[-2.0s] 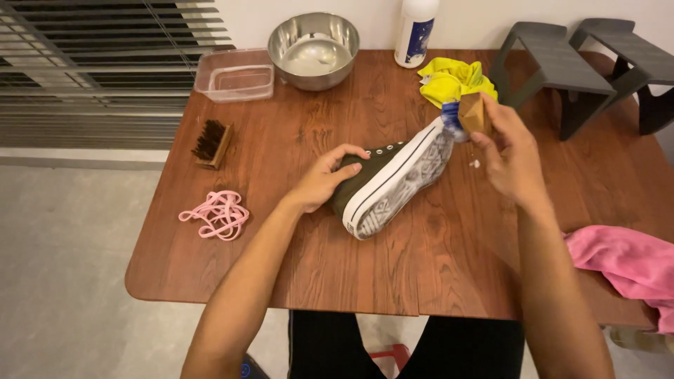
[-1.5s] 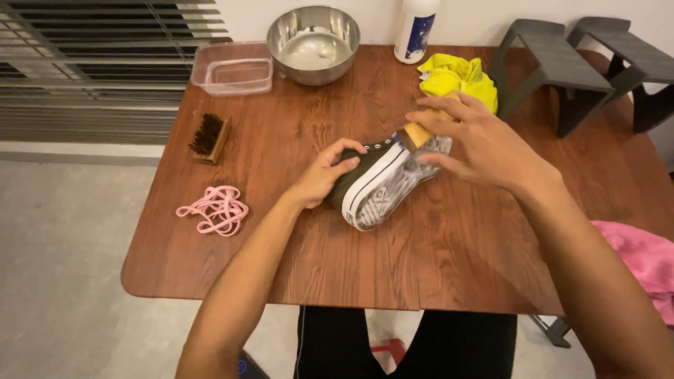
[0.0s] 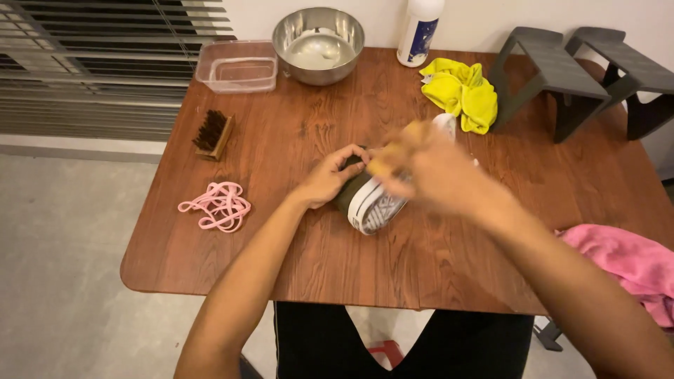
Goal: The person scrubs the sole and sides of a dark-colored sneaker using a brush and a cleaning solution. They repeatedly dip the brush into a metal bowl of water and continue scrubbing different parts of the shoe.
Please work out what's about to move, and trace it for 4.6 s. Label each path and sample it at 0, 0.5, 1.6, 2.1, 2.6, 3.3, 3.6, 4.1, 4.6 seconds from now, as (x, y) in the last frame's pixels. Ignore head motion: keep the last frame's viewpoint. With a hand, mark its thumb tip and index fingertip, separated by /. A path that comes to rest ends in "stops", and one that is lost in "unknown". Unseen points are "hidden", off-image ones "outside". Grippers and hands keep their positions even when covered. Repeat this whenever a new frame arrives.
dark green sneaker with white sole: (375, 194) (392, 174) (396, 176) (386, 182) (415, 160) (383, 189) (390, 181) (395, 185) (394, 191)
wooden brush with blue bristles: (398, 152) (380, 178) (366, 85) (215, 53) (223, 65) (301, 6) (348, 15) (422, 130) (423, 164)
right hand: (378, 177)/(379, 167) (357, 212)/(355, 191) (356, 90)/(355, 72) (208, 56)/(216, 48) (216, 73)/(229, 62) outside outside/(352, 5) (445, 107)/(432, 113) (409, 193)/(408, 162)

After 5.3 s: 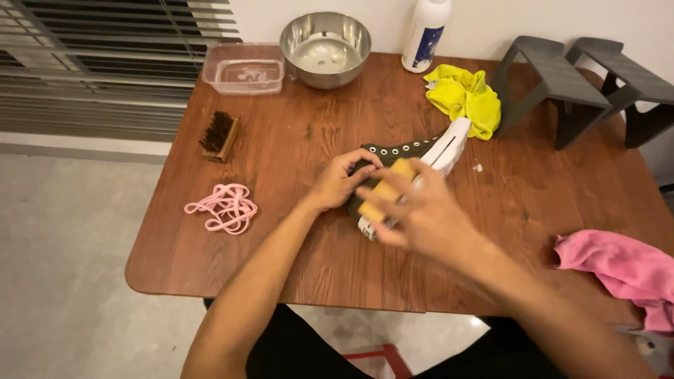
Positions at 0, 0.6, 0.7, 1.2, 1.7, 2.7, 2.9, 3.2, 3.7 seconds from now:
wooden brush with blue bristles: (386, 191) (401, 173) (385, 181) (395, 198) (418, 164) (363, 236) (461, 129) (404, 186) (405, 180)
left hand: (374, 166)/(382, 162) (381, 165)/(388, 160) (381, 166)/(389, 160) (379, 166)/(389, 162) (381, 166)/(392, 163) (381, 166)/(393, 149) (378, 166)/(389, 144) stops
right hand: (369, 222)/(358, 195) (377, 194)/(374, 171) (364, 209)/(363, 179) (382, 217)/(375, 194) (374, 225)/(363, 205) (358, 256)/(353, 240) (435, 159)/(439, 141) (400, 200)/(403, 173) (397, 200)/(394, 174)

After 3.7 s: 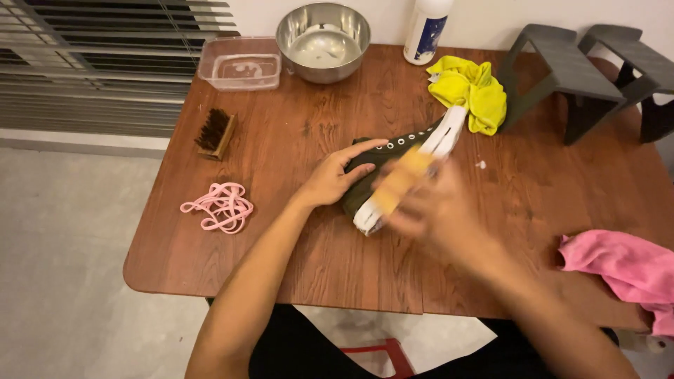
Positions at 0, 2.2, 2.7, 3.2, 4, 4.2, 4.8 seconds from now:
dark green sneaker with white sole: (400, 164) (395, 165) (396, 162) (387, 179) (390, 171) stops
wooden brush with blue bristles: (401, 181) (404, 180) (385, 192) (426, 165) (421, 163) (454, 147) (438, 144)
left hand: (376, 167)/(388, 140) (372, 167)/(383, 139) (374, 166)/(385, 135) (370, 170)/(372, 122) stops
right hand: (392, 202)/(389, 175) (413, 174)/(441, 136) (385, 196)/(375, 180) (409, 177)/(415, 141) (420, 167)/(428, 144) (421, 168)/(431, 147) (400, 173)/(405, 141)

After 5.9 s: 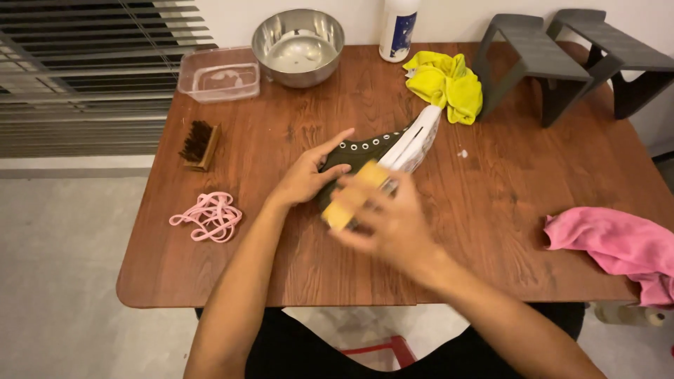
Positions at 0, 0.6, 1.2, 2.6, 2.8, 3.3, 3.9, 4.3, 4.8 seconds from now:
dark green sneaker with white sole: (381, 158) (372, 171) (363, 175) (353, 185) (363, 180) (369, 174) stops
wooden brush with blue bristles: (356, 196) (397, 163) (403, 168) (391, 130) (419, 113) (443, 103) (447, 108) (452, 109) (451, 114)
right hand: (339, 221)/(338, 195) (377, 186)/(379, 152) (379, 193)/(392, 156) (377, 150)/(374, 127) (406, 125)/(411, 96) (446, 92)/(446, 80) (455, 92)/(451, 93) (457, 88)/(453, 94) (456, 97)/(456, 93)

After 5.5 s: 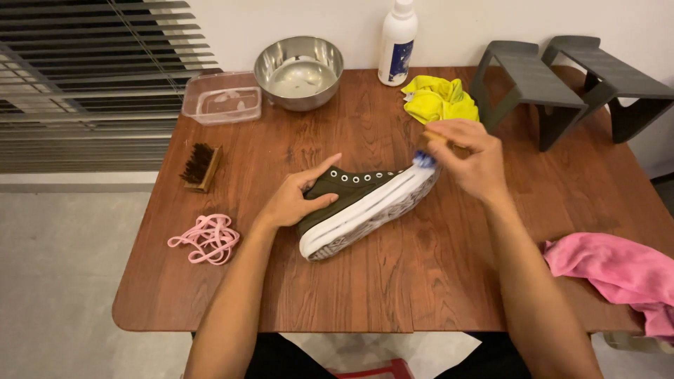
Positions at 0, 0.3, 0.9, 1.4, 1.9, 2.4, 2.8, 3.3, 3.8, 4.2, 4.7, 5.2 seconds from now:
dark green sneaker with white sole: (366, 205) (366, 206) (364, 203) (368, 201) (370, 201) (367, 196) (371, 185) (375, 178) (367, 188) (369, 193) stops
wooden brush with blue bristles: (434, 148) (422, 163) (420, 155) (430, 149) (433, 147) (399, 171) (384, 183) (359, 209) (380, 187) (437, 151) (438, 150) (420, 168)
left hand: (340, 200)/(343, 154) (341, 199)/(344, 153) (343, 195)/(344, 154) (341, 191)/(342, 155) (344, 192)/(345, 156) (348, 187)/(346, 151) (353, 183)/(351, 148) (350, 185)/(347, 146) (355, 190)/(351, 147) (345, 189)/(344, 144) (338, 189)/(336, 143) (335, 189)/(331, 140)
right hand: (429, 141)/(431, 125) (410, 161)/(411, 140) (406, 155)/(408, 140) (418, 149)/(421, 132) (422, 147)/(426, 131) (387, 182)/(388, 161) (366, 202)/(366, 189) (343, 235)/(341, 219) (362, 213)/(366, 200) (427, 166)/(444, 125) (423, 168)/(449, 136) (409, 198)/(430, 156)

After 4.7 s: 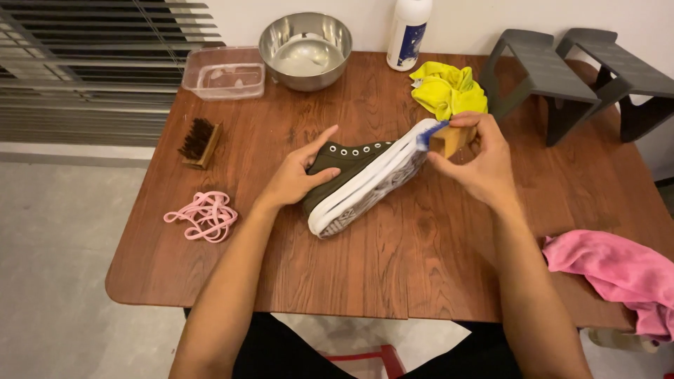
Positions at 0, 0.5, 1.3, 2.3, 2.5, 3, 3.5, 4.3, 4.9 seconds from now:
dark green sneaker with white sole: (369, 178) (367, 180) (361, 178) (355, 171) (353, 173) (353, 172) (354, 174) (363, 190) (363, 186)
wooden brush with blue bristles: (445, 138) (426, 156) (430, 148) (428, 137) (397, 158) (418, 139) (440, 131) (432, 137) (436, 148)
left hand: (341, 173)/(341, 125) (337, 173)/(336, 122) (335, 172)/(333, 123) (328, 168)/(326, 121) (328, 169)/(326, 121) (325, 168)/(322, 120) (328, 171)/(326, 122) (349, 182)/(350, 130) (342, 177)/(343, 126)
right hand: (428, 156)/(457, 125) (413, 186)/(438, 143) (410, 188)/(434, 150) (400, 170)/(425, 136) (384, 191)/(396, 151) (392, 172)/(413, 137) (412, 156)/(436, 122) (421, 149)/(440, 123) (418, 167)/(434, 122)

